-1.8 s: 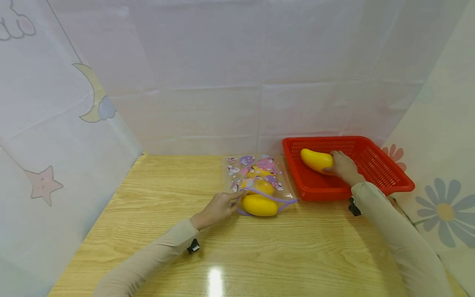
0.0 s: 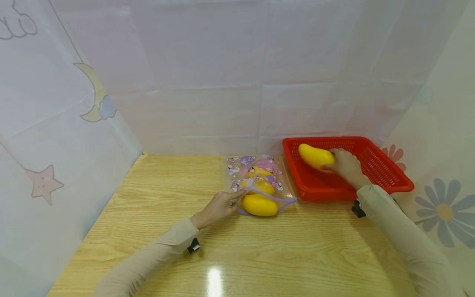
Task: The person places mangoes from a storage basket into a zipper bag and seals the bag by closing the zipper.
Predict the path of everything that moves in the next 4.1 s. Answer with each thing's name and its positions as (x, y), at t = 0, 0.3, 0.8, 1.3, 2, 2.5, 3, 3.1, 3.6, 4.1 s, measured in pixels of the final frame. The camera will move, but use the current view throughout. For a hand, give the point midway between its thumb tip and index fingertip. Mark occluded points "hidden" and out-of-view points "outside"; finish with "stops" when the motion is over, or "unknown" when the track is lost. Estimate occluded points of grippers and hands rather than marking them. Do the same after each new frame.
yellow mango: (318, 158) (317, 157) (317, 156) (316, 156) (315, 156) (314, 158) (309, 161) (308, 162) (304, 168) (299, 175)
right hand: (331, 160) (331, 160) (331, 159) (328, 158) (330, 160) (329, 161) (323, 165) (323, 166) (319, 172) (316, 180)

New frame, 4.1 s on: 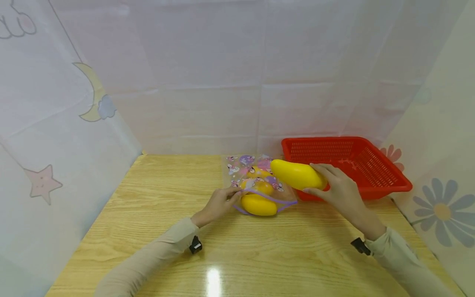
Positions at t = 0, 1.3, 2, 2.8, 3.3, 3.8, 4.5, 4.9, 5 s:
yellow mango: (298, 175) (283, 197) (273, 207) (268, 214) (266, 211) (263, 211) (259, 207) stops
right hand: (315, 179) (299, 202) (292, 213) (283, 220) (281, 218) (275, 220) (270, 217) stops

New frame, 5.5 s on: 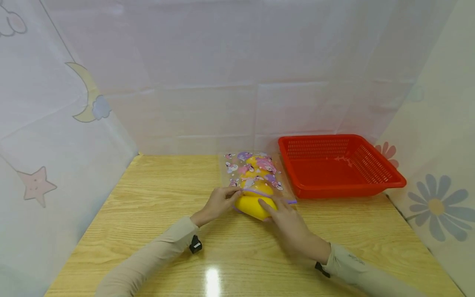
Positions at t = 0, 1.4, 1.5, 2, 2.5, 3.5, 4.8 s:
left hand: (247, 193) (247, 193) (247, 193) (248, 192) (247, 192) (247, 193) (242, 205)
right hand: (266, 212) (271, 213) (270, 213) (268, 209) (269, 205) (278, 202) (296, 200)

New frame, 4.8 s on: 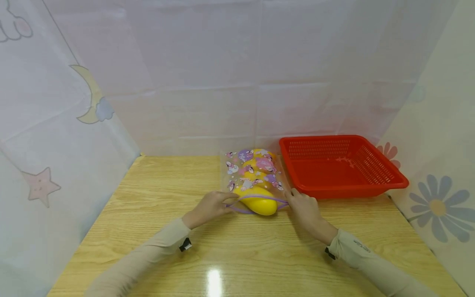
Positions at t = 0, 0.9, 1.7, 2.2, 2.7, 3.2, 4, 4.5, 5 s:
yellow mango: (257, 200) (254, 182) (252, 159) (254, 159) (252, 171) (255, 175) stops
clear cartoon-print zipper bag with purple zipper: (257, 180) (256, 171) (257, 165) (257, 167) (259, 172) stops
left hand: (242, 205) (229, 182) (225, 161) (228, 161) (230, 165) (232, 167) (227, 165) stops
right hand: (296, 201) (297, 183) (301, 154) (303, 154) (304, 161) (306, 167) (306, 165) (302, 165) (285, 162)

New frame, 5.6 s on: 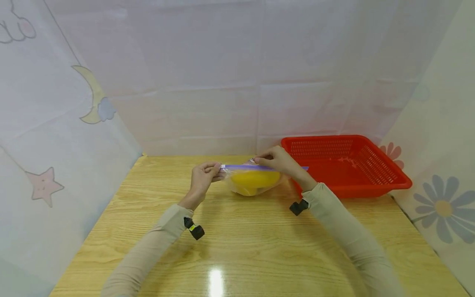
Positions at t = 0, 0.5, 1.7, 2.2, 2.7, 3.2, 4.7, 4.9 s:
right hand: (259, 162) (247, 162) (232, 168) (236, 168) (240, 167) (244, 168) stops

